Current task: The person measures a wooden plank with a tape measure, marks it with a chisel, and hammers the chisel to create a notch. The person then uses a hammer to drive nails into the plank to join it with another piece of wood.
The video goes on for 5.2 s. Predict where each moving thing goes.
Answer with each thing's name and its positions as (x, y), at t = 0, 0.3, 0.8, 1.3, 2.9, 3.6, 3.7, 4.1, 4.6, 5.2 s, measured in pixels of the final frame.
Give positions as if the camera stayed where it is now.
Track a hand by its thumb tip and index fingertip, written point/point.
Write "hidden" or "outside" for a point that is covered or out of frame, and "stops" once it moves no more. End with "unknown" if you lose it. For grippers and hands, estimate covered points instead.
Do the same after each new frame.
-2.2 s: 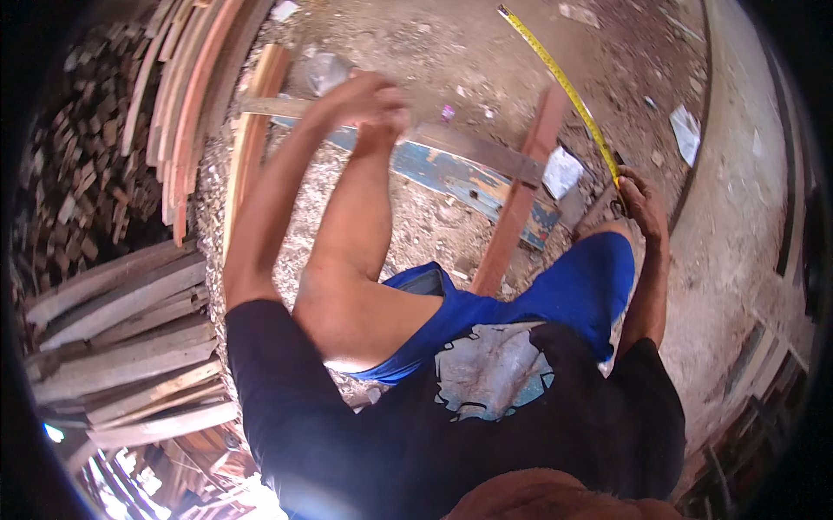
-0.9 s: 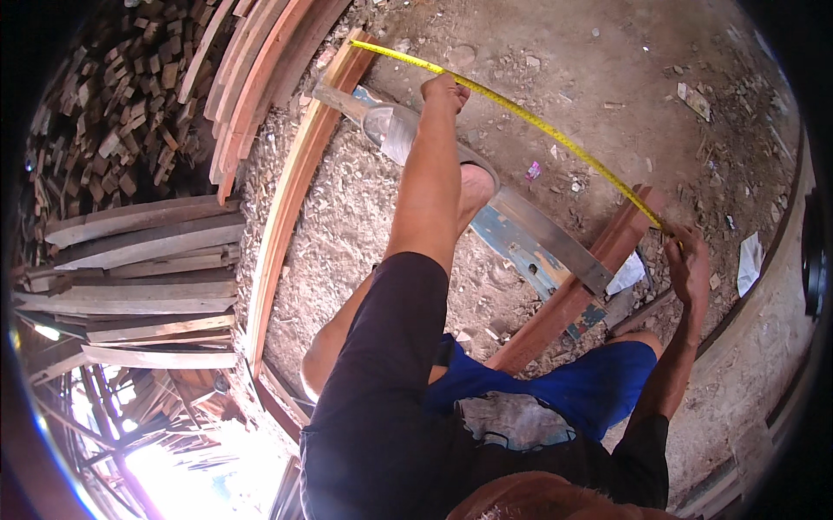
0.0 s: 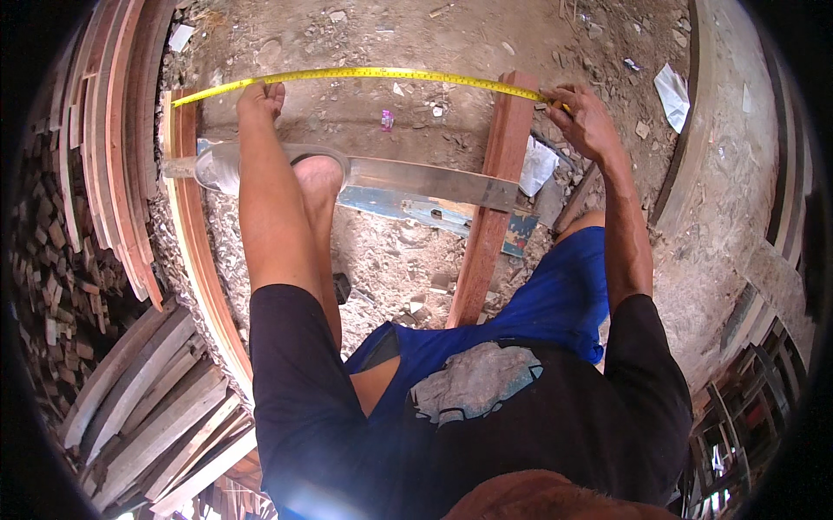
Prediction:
yellow and black tape measure: (557, 103) (555, 102) (558, 108) (562, 112) (594, 169) (608, 166) stops
hammer with wooden handle: (578, 195) (578, 195) (578, 195) (578, 195) (578, 195) (578, 195) (578, 195) (588, 175) (570, 167) (569, 165)
left hand: (259, 80)/(262, 81) (258, 81)/(261, 82) (269, 80)/(272, 78) (281, 65)/(283, 64) (454, 177)/(459, 140) (476, 210)/(478, 182) (478, 210)/(478, 183) (480, 206)/(487, 175) (474, 205)/(481, 174) (472, 205)/(481, 173)
right hand: (552, 109)/(549, 94) (550, 108)/(547, 93) (559, 115)/(553, 102) (564, 119)/(561, 105) (594, 160)/(591, 152) (594, 168)/(616, 159) (574, 186)/(594, 174) (579, 179)/(600, 169) (560, 184)/(577, 171) (559, 176)/(576, 164)

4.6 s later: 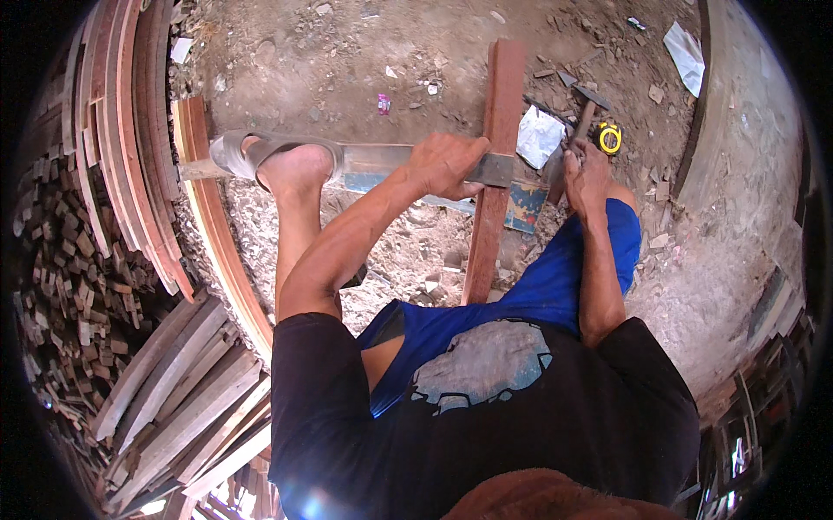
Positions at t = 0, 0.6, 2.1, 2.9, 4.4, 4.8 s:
hammer with wooden handle: (578, 138) (577, 135) (593, 156) (558, 156) stops
right hand: (570, 156)/(588, 141) (568, 148)/(587, 134) (591, 156)/(584, 162) (507, 166)/(510, 150) (572, 147)/(590, 128) (595, 148)/(619, 123)

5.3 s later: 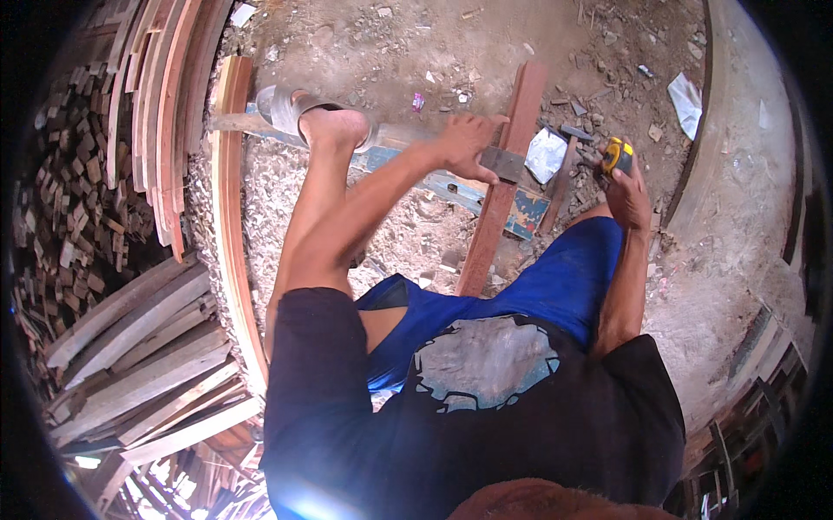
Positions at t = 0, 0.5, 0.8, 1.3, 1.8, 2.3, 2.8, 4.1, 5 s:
yellow and black tape measure: (617, 157) (451, 243) (434, 254) (568, 252) (546, 220) (540, 219) (548, 195) (540, 210) (531, 125)
left hand: (494, 168)/(500, 127) (335, 101)/(335, 95) (353, 105)/(345, 96) (310, 221)/(316, 222) (342, 148)/(349, 155) (321, 123)/(330, 127) (337, 91)/(344, 96) (341, 91)/(343, 91) (444, 75)/(451, 80)
right hand: (618, 168)/(617, 138) (446, 256)/(446, 210) (433, 265)/(418, 218) (572, 248)/(565, 237) (549, 228)/(545, 210) (541, 225)/(541, 206) (546, 209)/(545, 185) (545, 222)/(537, 200) (528, 135)/(531, 113)

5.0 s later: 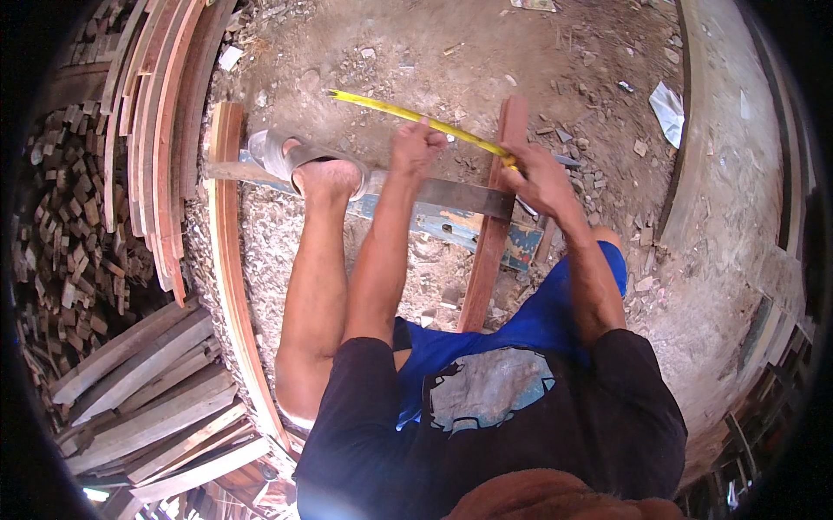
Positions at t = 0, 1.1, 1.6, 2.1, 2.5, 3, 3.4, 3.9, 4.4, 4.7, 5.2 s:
yellow and black tape measure: (513, 161) (569, 152) (565, 157) (562, 159) (579, 191) stops
hammer with wooden handle: (547, 237) (547, 237) (547, 237) (547, 237) (547, 237) (553, 192) (566, 198) (542, 226) (545, 220) (547, 241) (525, 245)
left hand: (425, 118)/(432, 122) (293, 109)/(294, 108) (283, 117)/(282, 116) (280, 117)/(282, 118) (455, 183)/(456, 149) (475, 223)/(484, 196) (478, 219)/(483, 195) (477, 219)/(480, 196) (480, 209)/(484, 185) stops
right hand: (511, 171)/(512, 149) (575, 163)/(570, 147) (561, 165)/(555, 145) (557, 169)/(551, 147) (576, 196)/(577, 179) (548, 207)/(565, 189) (566, 197)/(582, 182) (541, 213)/(542, 200) (554, 231)/(557, 193) (553, 239)/(557, 214) (551, 244)/(545, 212)

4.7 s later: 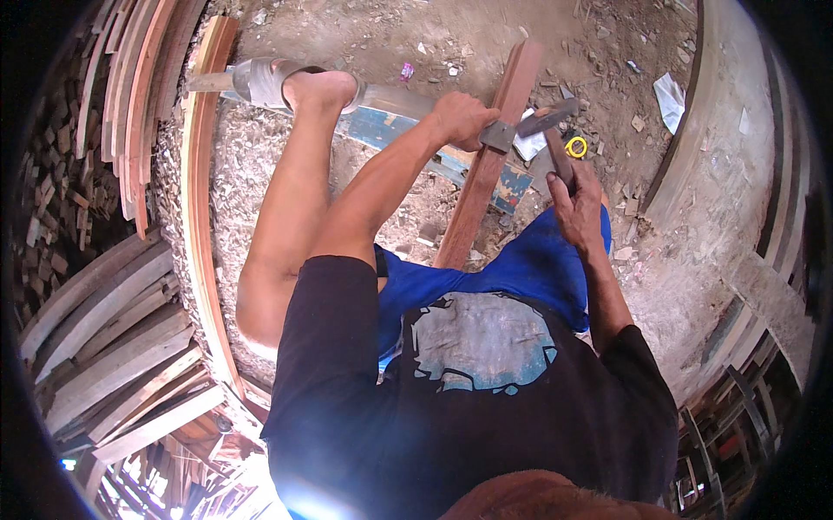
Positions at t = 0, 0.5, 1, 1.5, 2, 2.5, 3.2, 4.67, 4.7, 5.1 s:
hammer with wooden handle: (561, 162) (538, 160) (571, 151) (544, 160) (571, 159) (574, 187) (555, 168) (548, 158) (557, 167) (552, 176)
right hand: (554, 177)/(560, 154) (550, 183)/(549, 148) (562, 175)/(576, 138) (551, 183)/(557, 152) (555, 174)/(567, 152) (549, 183)/(556, 172) (544, 182)/(551, 174) (545, 183)/(560, 180) (543, 184)/(559, 180) (539, 173)/(537, 182)

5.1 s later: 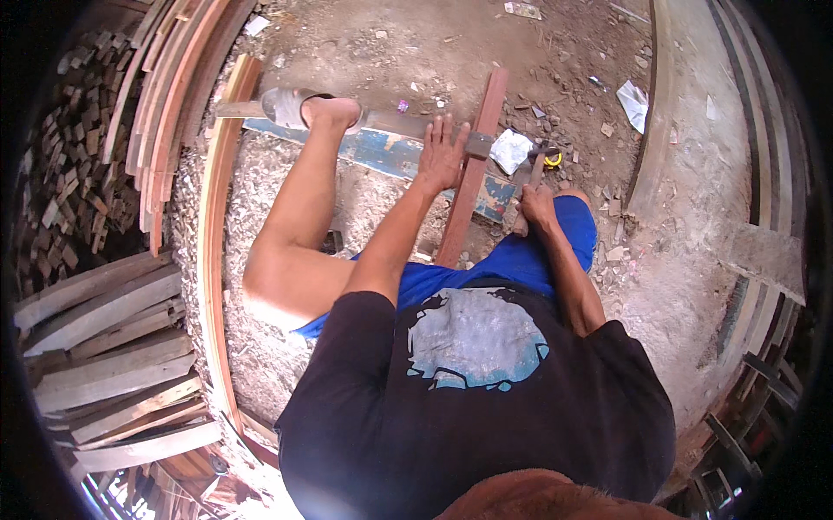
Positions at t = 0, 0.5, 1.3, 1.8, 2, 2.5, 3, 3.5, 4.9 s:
yellow and black tape measure: (552, 159) (552, 159) (532, 157) (555, 154) (512, 188) (434, 220) (516, 265) (489, 223) (510, 193)
hammer with wooden handle: (532, 185) (502, 202) stops
left hand: (460, 161)/(466, 124) (447, 97)/(454, 69) (391, 158)/(393, 133) (408, 131)/(404, 108) (443, 171)/(437, 150) (436, 210)/(441, 202) (305, 177)/(302, 174) (328, 144)/(336, 146) (307, 145)/(311, 145)
right hand: (522, 185)/(522, 195) (508, 163)/(518, 156) (526, 158)/(538, 153) (559, 152)/(562, 153) (529, 172)/(514, 177) (432, 232)/(451, 215) (551, 275)/(543, 255) (513, 224)/(513, 212) (524, 204)/(523, 191)

